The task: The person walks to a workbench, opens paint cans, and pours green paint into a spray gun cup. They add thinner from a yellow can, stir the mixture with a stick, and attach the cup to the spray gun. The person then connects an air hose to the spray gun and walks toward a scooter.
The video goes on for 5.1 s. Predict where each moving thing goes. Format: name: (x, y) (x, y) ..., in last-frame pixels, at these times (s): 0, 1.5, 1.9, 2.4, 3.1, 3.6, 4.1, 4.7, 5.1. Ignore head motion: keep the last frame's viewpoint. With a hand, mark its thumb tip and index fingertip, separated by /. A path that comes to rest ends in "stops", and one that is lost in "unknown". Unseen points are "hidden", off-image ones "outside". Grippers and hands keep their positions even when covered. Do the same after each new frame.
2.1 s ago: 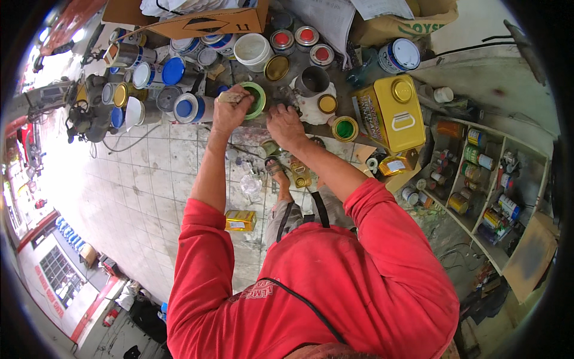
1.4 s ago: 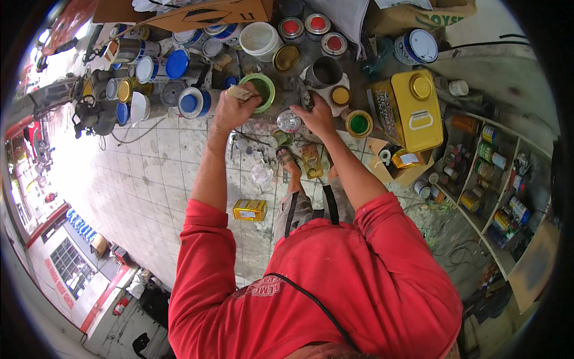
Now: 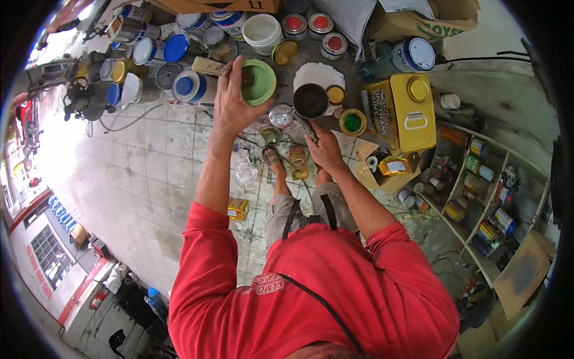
metal spray gun with cup: (309, 106) (276, 102) (278, 104) (278, 101) (312, 130) (329, 158) (366, 181) (344, 155) (336, 164)
green plastic paint cup: (256, 83) (258, 96) (257, 95) (239, 90) (253, 78) stops
wooden stir stick: (224, 72) (273, 50) (249, 44) (192, 49) (222, 71) (229, 91) stops
small yellow can with green opening: (352, 122) (352, 122) (352, 122) (352, 122) (352, 122) (352, 122) (351, 120) (341, 177) (338, 195)
left hand: (268, 99)/(243, 57) (237, 111)/(272, 57) (240, 117)/(265, 54) (240, 116)/(240, 41) (266, 93)/(245, 52) (268, 102)/(235, 71) (352, 136)/(343, 101) (330, 184)/(338, 151) (324, 198)/(335, 170)
right hand: (307, 136)/(308, 116) (277, 134)/(273, 109) (278, 136)/(275, 111) (283, 134)/(278, 110) (311, 158)/(309, 139) (325, 180)/(323, 164) (351, 199)/(355, 186) (342, 179)/(341, 160) (333, 184)/(331, 166)

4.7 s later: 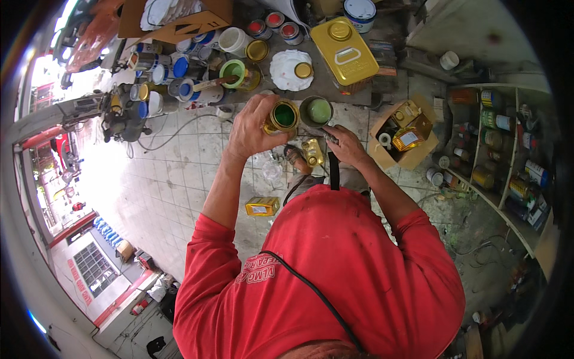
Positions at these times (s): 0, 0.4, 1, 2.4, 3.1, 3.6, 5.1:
metal spray gun with cup: (317, 116) (304, 121) (301, 120) (311, 122) (261, 86) (257, 83) (329, 181)
wooden stir stick: (215, 83) (215, 83) (215, 83) (214, 84) (172, 97) (174, 107) (341, 265)
small yellow can with green opening: (283, 117) (283, 131) (280, 125) (319, 86) stops
left hand: (287, 131)/(281, 99) (283, 143)/(279, 113) (280, 139)/(276, 107) (223, 76)/(223, 83) (176, 92)/(177, 94) (186, 98)/(186, 99) (333, 207)/(332, 204)
right hand: (329, 143)/(324, 126) (318, 147)/(310, 130) (316, 147)/(306, 129) (319, 145)/(314, 132) (277, 112)/(267, 97) (275, 109)/(264, 95) (324, 212)/(325, 193)

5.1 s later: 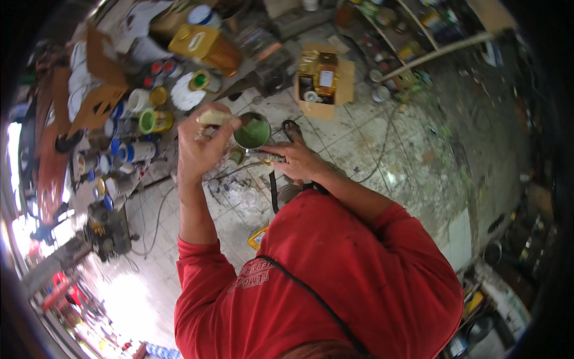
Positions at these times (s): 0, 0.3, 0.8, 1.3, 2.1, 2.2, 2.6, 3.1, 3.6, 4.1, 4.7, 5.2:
metal spray gun with cup: (254, 136) (321, 146) (443, 149) (478, 138) (499, 100) (498, 97) (497, 93) (495, 69) (499, 83) (481, 134) (432, 111) (380, 54)
wooden stir stick: (224, 120) (338, 139) (482, 146) (509, 133) (506, 75) (494, 63) (457, 28) (489, 35) (515, 75) (501, 132) (423, 75) (372, 9)
left hand: (234, 124)/(230, 121) (343, 138)/(341, 134) (483, 148)/(482, 144) (510, 135)/(509, 131) (505, 67)/(503, 66) (491, 55)/(490, 55) (456, 25)/(454, 25) (486, 29)/(485, 29) (516, 77)/(514, 75) (503, 142)/(493, 132) (413, 189)/(391, 202) (343, 164)/(317, 170)
right hand: (273, 166)/(260, 149) (328, 180)/(320, 160) (436, 176)/(439, 158) (474, 153)/(476, 143) (496, 111)/(496, 103) (496, 107)/(496, 100) (496, 97)/(495, 94) (496, 77)/(495, 73) (502, 98)/(498, 90) (486, 148)/(482, 144) (439, 135)/(429, 125) (384, 87)/(375, 74)

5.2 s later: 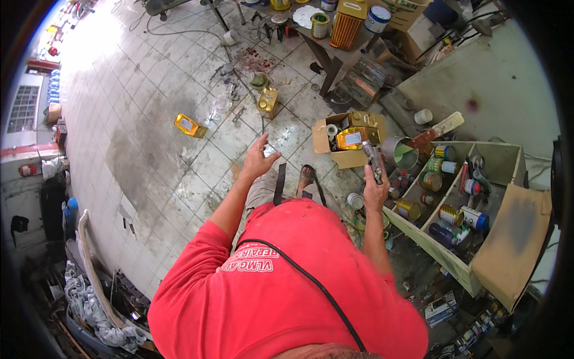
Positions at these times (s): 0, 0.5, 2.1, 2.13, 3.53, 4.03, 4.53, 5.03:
metal spray gun with cup: (395, 154) (346, 152) (259, 114) (258, 114) (259, 107) (259, 102) (226, 80) (219, 56)
wooden stir stick: (432, 134) (386, 143) (250, 91) (250, 92) (258, 90) (274, 84) (230, 56) (197, 26)
gold rectangular thinner can: (267, 101) (267, 101) (233, 101) (232, 102) (213, 111) (198, 107) (191, 97) (191, 97)
left hand: (279, 156)/(266, 134) (273, 118)/(259, 101) (236, 89)/(246, 88) (236, 89)/(246, 88) (209, 121)/(203, 110) (203, 111)/(193, 112) (197, 61)/(203, 53) (202, 33)/(200, 28)
right hand: (366, 166)/(374, 157) (323, 156)/(331, 153) (258, 130)/(260, 121) (258, 130)/(260, 121) (256, 118)/(257, 113) (249, 115)/(251, 108) (217, 98)/(219, 89) (217, 78)/(216, 66)

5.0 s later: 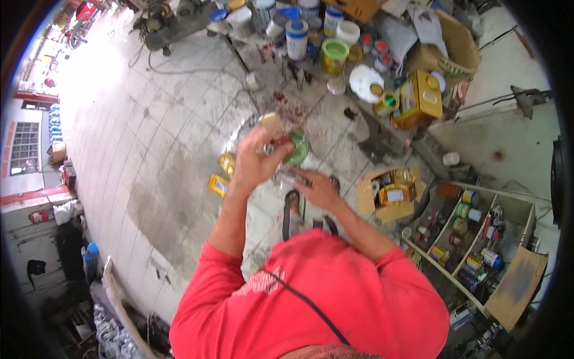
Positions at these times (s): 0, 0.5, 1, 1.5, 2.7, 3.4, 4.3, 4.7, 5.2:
metal spray gun with cup: (293, 154) (316, 142) (316, 121) (318, 137) (402, 325) (420, 342) (430, 339) (436, 341) (438, 334)
wooden stir stick: (276, 131) (311, 110) (307, 76) (330, 100) (425, 339) (434, 351) (467, 280) hidden hidden
left hand: (287, 145)/(283, 136) (324, 126)/(322, 119) (320, 96)/(319, 89) (335, 119)/(336, 114) (416, 342)/(420, 341) (429, 353)/(431, 351) (468, 280)/(467, 278) (434, 299)/(433, 296) (371, 317)/(366, 315)
right hand: (296, 185)/(291, 168) (322, 174)/(316, 155) (316, 152)/(315, 135) (310, 166)/(314, 147) (390, 326)/(396, 323) (411, 344)/(416, 341) (429, 338)/(430, 336) (433, 340)/(434, 339) (427, 340)/(431, 334)

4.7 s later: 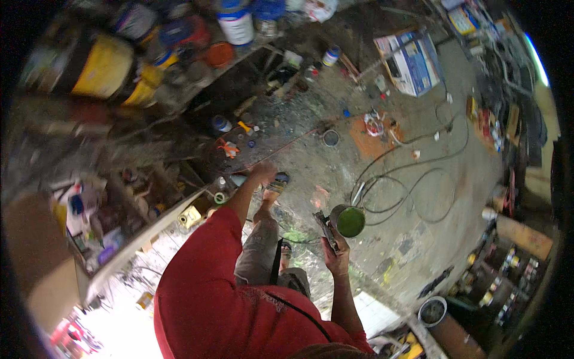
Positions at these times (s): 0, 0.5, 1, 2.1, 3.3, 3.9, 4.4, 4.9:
metal spray gun with cup: (343, 223) (274, 255) (171, 302) (96, 291) (106, 317) (102, 319) (93, 307) (93, 308)
round silver cup lid: (79, 279) (79, 279) (79, 279) (79, 279) (91, 331) (91, 332) (88, 312) (90, 315)
left hand: (275, 175)/(275, 171) (219, 301)/(220, 302) (222, 326)/(230, 327) (105, 294)/(103, 294) (95, 323)/(90, 322) (95, 325)/(91, 323) (87, 315)/(84, 313) (93, 307)/(94, 305)
right hand: (324, 239)/(327, 234) (276, 277)/(271, 261) (190, 315)/(180, 306) (104, 299)/(101, 294) (111, 322)/(108, 318) (106, 323)/(105, 320) (96, 309)/(94, 307) (87, 298)/(88, 297)

